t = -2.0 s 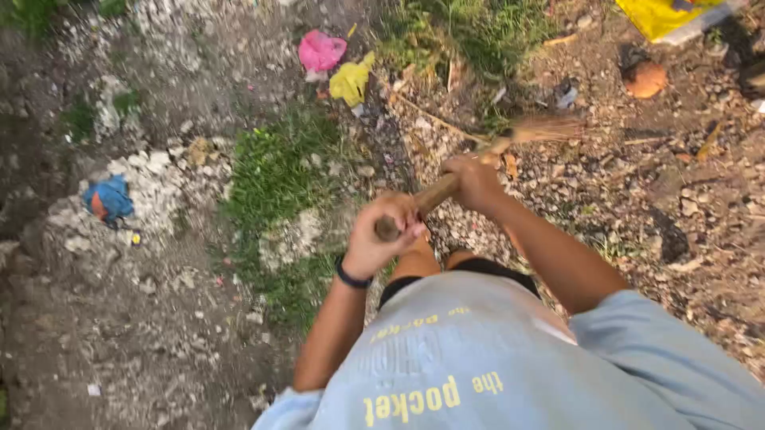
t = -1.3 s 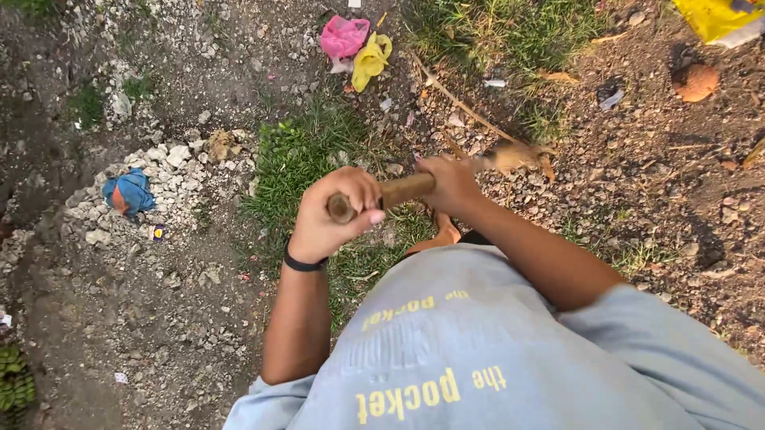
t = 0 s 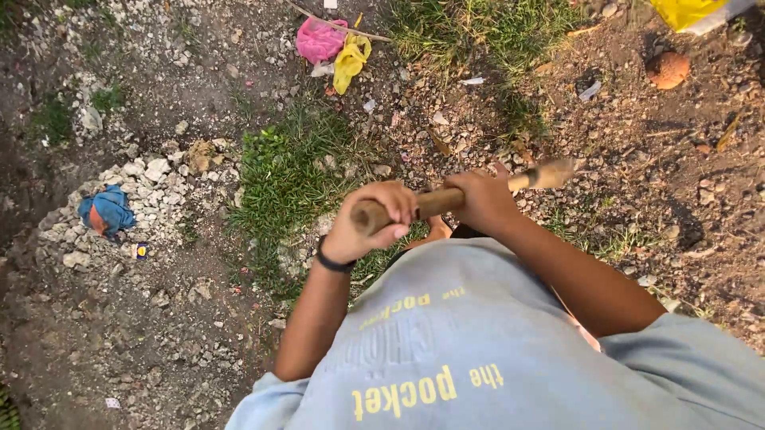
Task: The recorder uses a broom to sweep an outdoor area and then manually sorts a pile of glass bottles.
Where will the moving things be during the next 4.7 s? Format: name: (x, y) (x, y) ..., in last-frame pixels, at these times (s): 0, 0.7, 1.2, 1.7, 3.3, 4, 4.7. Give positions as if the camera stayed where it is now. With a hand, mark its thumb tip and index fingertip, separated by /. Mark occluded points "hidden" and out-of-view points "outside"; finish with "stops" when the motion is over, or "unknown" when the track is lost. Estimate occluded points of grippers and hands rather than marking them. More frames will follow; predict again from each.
bamboo-handled broom: (478, 191) (421, 175) (385, 143) (301, 69) outside outside outside
left hand: (408, 238)/(393, 225) (361, 235)/(343, 224) (312, 233)/(288, 223) (334, 188)/(326, 171) outside outside outside
right hand: (441, 209)/(442, 194) (400, 204)/(394, 190) (370, 177)/(360, 159) (304, 113)/(303, 100) outside outside outside

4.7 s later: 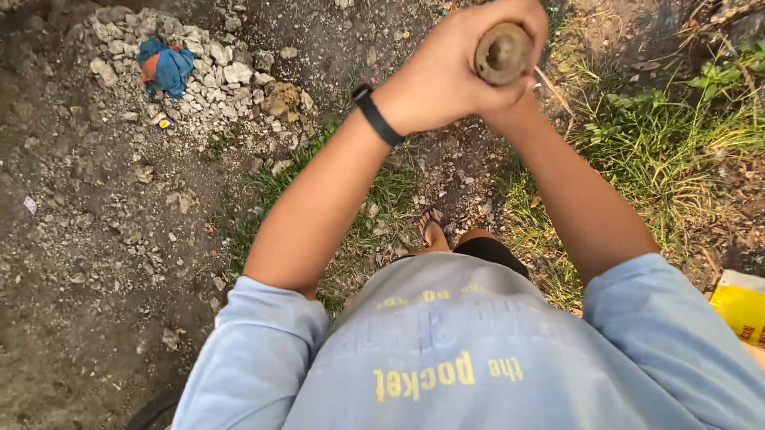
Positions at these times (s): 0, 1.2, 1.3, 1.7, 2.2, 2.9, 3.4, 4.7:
bamboo-handled broom: (502, 55) outside outside outside outside outside outside outside
left hand: (527, 84)/(531, 50) outside outside outside outside outside outside outside
right hand: (453, 74)/(458, 53) outside outside outside outside outside outside outside

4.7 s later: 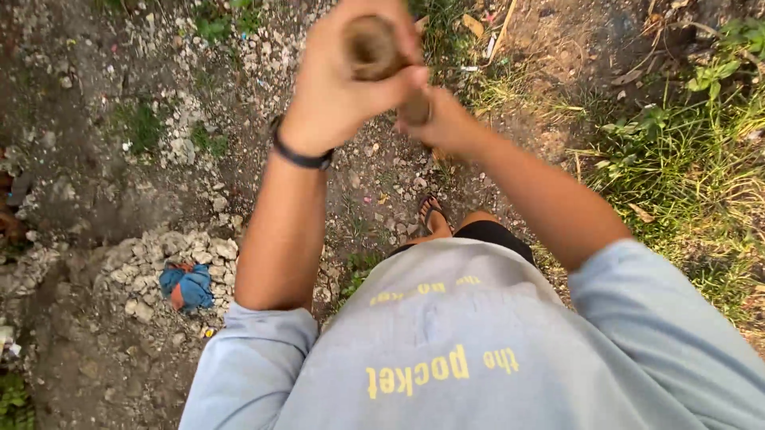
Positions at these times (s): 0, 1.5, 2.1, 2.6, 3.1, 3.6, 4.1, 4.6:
bamboo-handled broom: (412, 105) outside outside outside outside outside outside outside
left hand: (421, 74)/(399, 52) outside outside outside outside outside outside outside
right hand: (398, 129)/(393, 97) outside outside outside outside outside outside outside

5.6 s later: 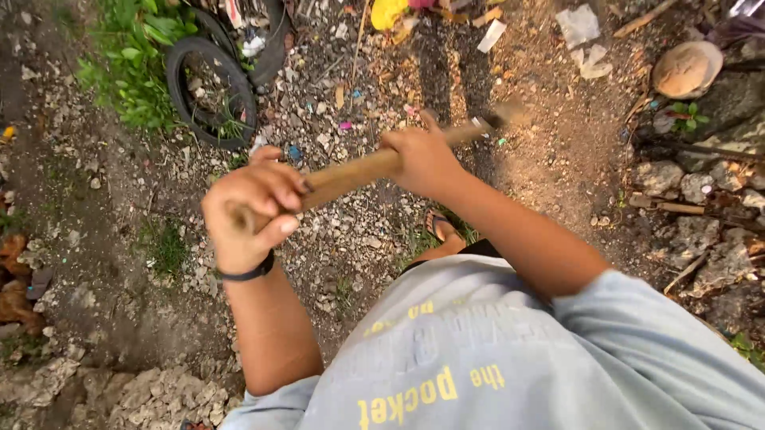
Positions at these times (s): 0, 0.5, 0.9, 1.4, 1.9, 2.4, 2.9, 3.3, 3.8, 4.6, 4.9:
bamboo-handled broom: (388, 160) (361, 118) (525, 95) outside outside outside (342, 3) (336, 35) outside outside outside
pink plastic bag: (422, 4) (422, 4) (422, 4) outside outside stops
yellow plastic bag: (390, 12) (390, 12) (390, 12) (390, 12) (390, 12) (390, 12) outside outside outside stops
left hand: (302, 221)/(272, 213) (252, 152)/(221, 144) (441, 103)/(428, 96) outside outside outside (328, 87)/(310, 98) (361, 59)/(350, 59) outside outside outside
right hand: (391, 168)/(385, 156) (349, 135)/(345, 119) (506, 117)/(500, 100) (458, 0)/outside outside (368, 53)/(372, 38) (365, 59)/(348, 54) (358, 76)/(351, 76) outside outside outside

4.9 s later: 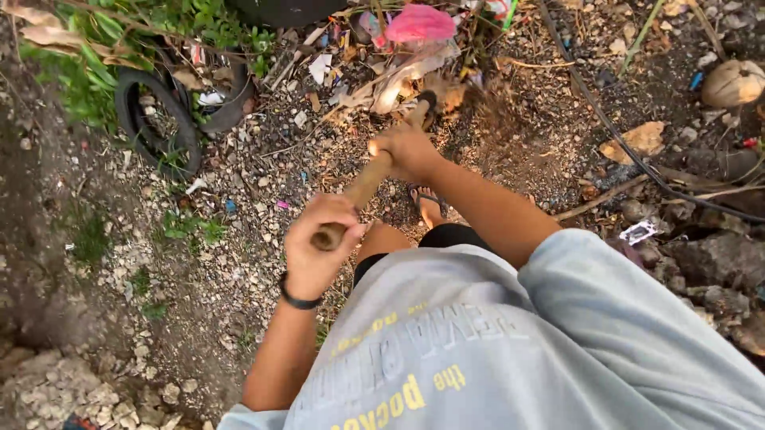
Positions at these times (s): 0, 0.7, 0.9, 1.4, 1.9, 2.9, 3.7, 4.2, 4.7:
bamboo-handled broom: (382, 161) (572, 138) (683, 103) outside outside outside outside outside outside
left hand: (365, 227)/(352, 221) (507, 170)/(501, 143) (648, 105)/(649, 84) outside outside outside outside outside unknown
right hand: (379, 163)/(380, 159) (536, 156)/(537, 136) (630, 141)/(633, 122) (581, 1)/outside outside outside outside outside outside

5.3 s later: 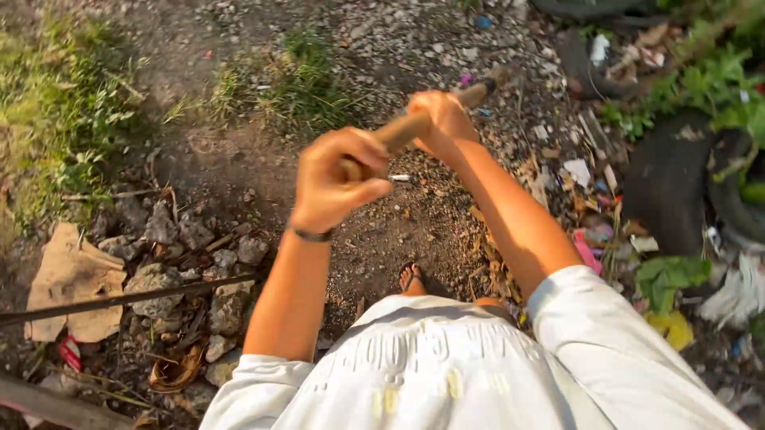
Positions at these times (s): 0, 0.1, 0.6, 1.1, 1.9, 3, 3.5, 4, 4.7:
bamboo-handled broom: (418, 122) (419, 138) outside outside outside outside outside outside outside
left hand: (389, 190)/(370, 170) (409, 180)/(398, 165) outside outside outside outside outside outside outside
right hand: (410, 132)/(418, 128) (411, 135)/(421, 142) outside outside outside outside outside outside outside

